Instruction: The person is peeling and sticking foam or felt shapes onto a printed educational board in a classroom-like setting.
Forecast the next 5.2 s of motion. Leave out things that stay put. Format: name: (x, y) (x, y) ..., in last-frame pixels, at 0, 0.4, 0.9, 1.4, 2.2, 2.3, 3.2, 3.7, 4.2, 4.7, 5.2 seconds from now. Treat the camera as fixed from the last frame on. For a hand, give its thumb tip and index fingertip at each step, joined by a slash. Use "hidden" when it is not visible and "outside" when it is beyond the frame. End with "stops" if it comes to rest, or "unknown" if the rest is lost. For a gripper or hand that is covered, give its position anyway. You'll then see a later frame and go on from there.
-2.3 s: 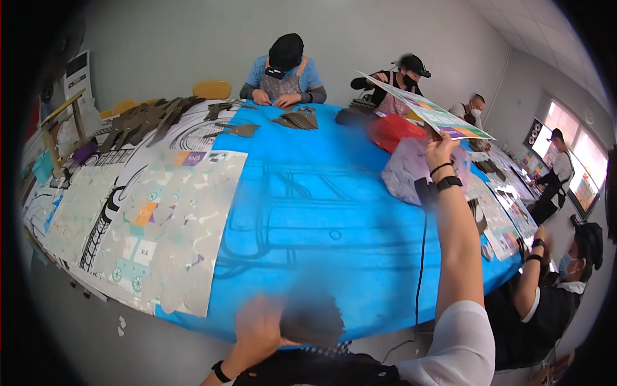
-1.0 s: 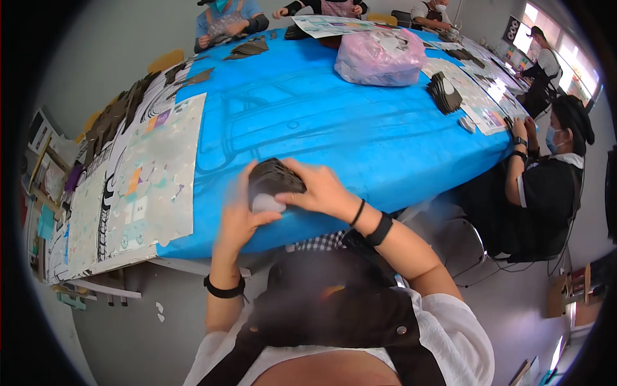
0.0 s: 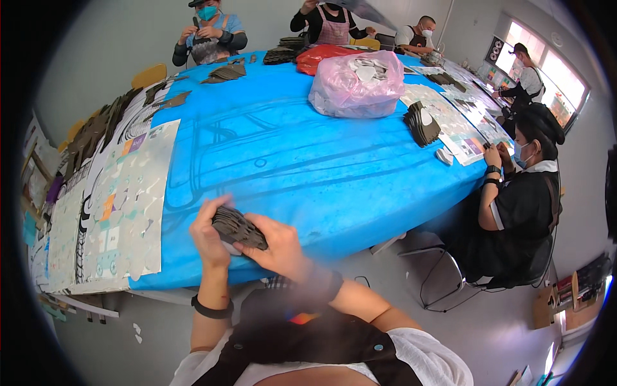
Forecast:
stack of dark felt shapes: (238, 229) (237, 250) (256, 272) (253, 266) (441, 118) (441, 114) (429, 120) (434, 124) (431, 126) (433, 122) (430, 121)
left hand: (203, 227)/(229, 204) (183, 236)/(225, 219) (210, 277)/(232, 217) (197, 242)/(216, 242) (244, 251)/(224, 235) stops
right hand: (236, 246)/(244, 216) (236, 258)/(245, 226) (254, 272)/(269, 234) (258, 282)/(269, 229) (447, 125)/(435, 120) (446, 121)/(435, 116) (435, 127)/(427, 126) (437, 131)/(437, 138) (438, 127)/(445, 134) (415, 134)/(439, 136) (413, 138)/(434, 134)

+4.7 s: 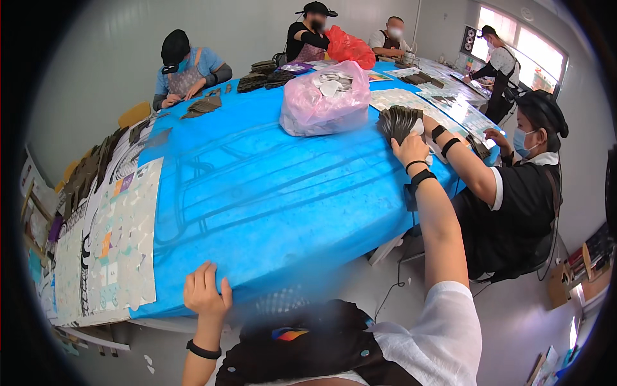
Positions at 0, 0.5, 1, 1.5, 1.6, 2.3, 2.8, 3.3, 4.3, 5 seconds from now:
stack of dark felt shapes: (406, 125) (403, 125) (401, 127) (392, 130) stops
printed board covered with white patches: (121, 243) (121, 243) (121, 243) (121, 243) (121, 243) (121, 243) (121, 243) (121, 243) (121, 252) (133, 275)
small stack of white patches: hidden hidden hidden hidden hidden hidden (335, 86) (298, 97) (274, 246) (271, 251)
left hand: (224, 278)/(212, 266) (226, 279)/(217, 267) (227, 279)/(218, 266) (225, 278)/(214, 266) (229, 280)/(218, 269) (214, 292)/(200, 276) (247, 275)/(213, 256) (242, 275)/(214, 259) (122, 322)/(115, 304) (145, 336)/(142, 331)
right hand: (390, 141)/(415, 139) (389, 146)/(410, 138) (396, 152)/(409, 145) (385, 160)/(400, 157) (373, 167)/(385, 159) (282, 178)/(277, 171) (338, 90)/(338, 81) (302, 94)/(300, 94) (267, 235)/(274, 247) (267, 238)/(274, 250)

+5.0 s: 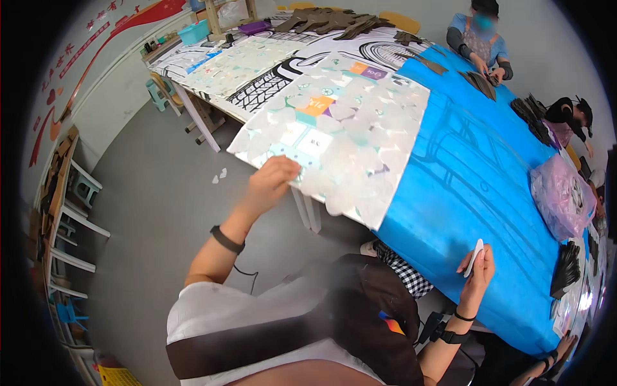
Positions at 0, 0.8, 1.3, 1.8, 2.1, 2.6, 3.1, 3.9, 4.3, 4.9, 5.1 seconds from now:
printed board covered with white patches: (333, 130) (367, 166) stops
small stack of white patches: (473, 258) (444, 198) (427, 200) (422, 196) (424, 201) (421, 201) (426, 202) (425, 201) (436, 194) stops
thin white fabric patch: hidden hidden hidden (422, 189) (418, 191) (404, 64) (401, 84) hidden hidden hidden hidden
left hand: (287, 180)/(294, 175) (430, 182)/(411, 177) (428, 192)/(420, 195) (420, 183)/(415, 188) (421, 189)/(418, 190) (400, 66)/(397, 64) (397, 82)/(393, 83) (421, 95)/(414, 92) (438, 191)/(428, 186) (426, 190)/(422, 193) (429, 191)/(426, 193)
right hand: (485, 249)/(473, 258) (441, 196)/(435, 195) (434, 190)/(422, 197) (420, 194)/(422, 189) (423, 195)/(428, 185) (431, 195)/(428, 196) (436, 199)/(431, 203) (435, 199)/(431, 202) (438, 193)/(436, 192) (436, 191)/(435, 190) (435, 193)/(433, 188)

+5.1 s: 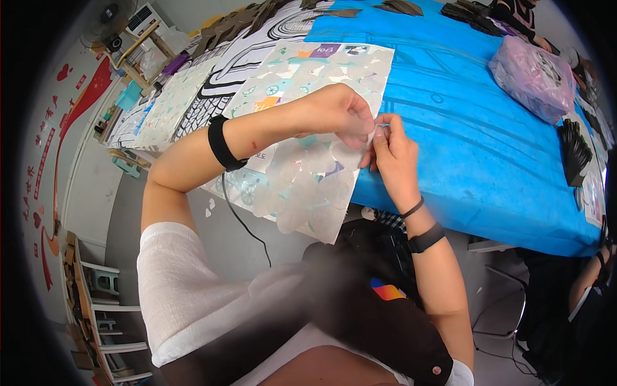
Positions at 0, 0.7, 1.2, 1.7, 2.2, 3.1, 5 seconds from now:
small stack of white patches: (378, 132) (378, 127) (371, 131) (372, 137) (368, 139) (365, 143) (386, 136)
thin white fabric patch: hidden (378, 113) (371, 121) (370, 130) (364, 132) (310, 43) hidden
left hand: (367, 130)/(366, 133) (372, 124)/(368, 123) (365, 122)/(361, 120) (361, 125)/(364, 124) (360, 123)/(358, 130) (300, 40)/(300, 45) (365, 144)/(370, 120)
right hand: (377, 128)/(373, 125) (378, 124)/(380, 129) (368, 130)/(372, 133) (376, 124)/(371, 135) (369, 135)/(373, 141) (375, 132)/(374, 146) (384, 127)/(373, 130)

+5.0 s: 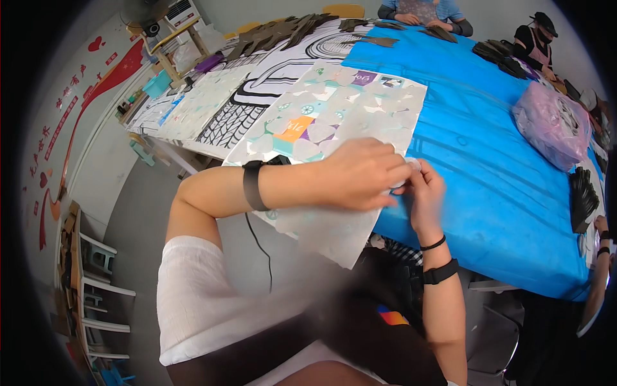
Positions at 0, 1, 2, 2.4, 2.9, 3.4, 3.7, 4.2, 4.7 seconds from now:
small stack of white patches: (410, 172) (390, 175) (389, 175) (389, 175) (384, 182) (359, 310) (432, 346) (457, 347) (459, 343)
thin white fabric patch: (405, 174) (335, 81) (339, 80) (338, 82) (339, 79) (341, 81) (339, 83) (337, 77) (350, 70)
left hand: (389, 177)/(396, 155) (335, 87)/(328, 87) (333, 87)/(328, 89) (331, 85)/(325, 86) (337, 88)/(328, 92) (335, 89)/(329, 88) (331, 86)/(329, 86) (335, 75)/(329, 81) (348, 64)/(348, 67)
right hand: (408, 163)/(397, 164) (399, 164)/(394, 174) (398, 165)/(392, 172) (399, 163)/(393, 173) (394, 180)/(394, 179) (375, 302)/(373, 299) (443, 337)/(428, 342) (466, 340)/(457, 347) (470, 337)/(455, 336)

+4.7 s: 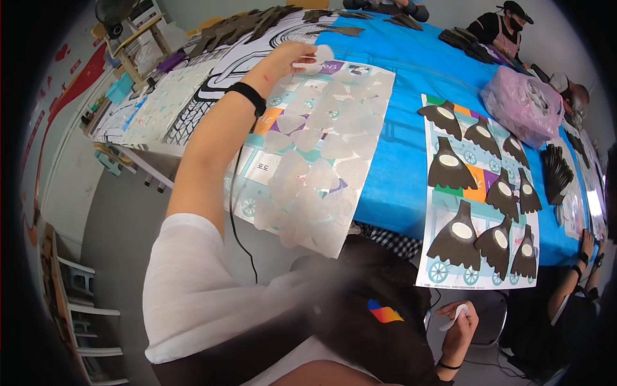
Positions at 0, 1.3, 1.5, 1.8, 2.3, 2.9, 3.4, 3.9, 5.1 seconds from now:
small stack of white patches: (453, 317) (509, 288) (479, 299) (473, 309) (484, 304) hidden hidden hidden hidden
thin white fabric patch: (319, 58) (437, 263) (440, 269) (454, 283) (488, 276) (454, 264) (446, 260) (454, 223) (445, 225)
dark felt shape with white oval: (457, 238) (457, 238) (457, 238) (457, 238) (459, 234) (444, 235) (442, 245) stops
left hand: (318, 52)/(317, 55) (403, 247)/(408, 245) (414, 273)/(422, 270) (432, 281)/(443, 278) (433, 260)/(436, 230) (417, 252)/(418, 241) (431, 261)/(432, 246) (436, 231)/(435, 212) (432, 226)/(437, 215)
right hand: (464, 310)/(448, 311) (514, 272)/(505, 286) (477, 275)/(467, 290) (461, 279)/(459, 290) (494, 274)/(484, 274) (459, 267)/(459, 268) (448, 273)/(450, 272) (463, 233)/(466, 243) (456, 232)/(458, 242)

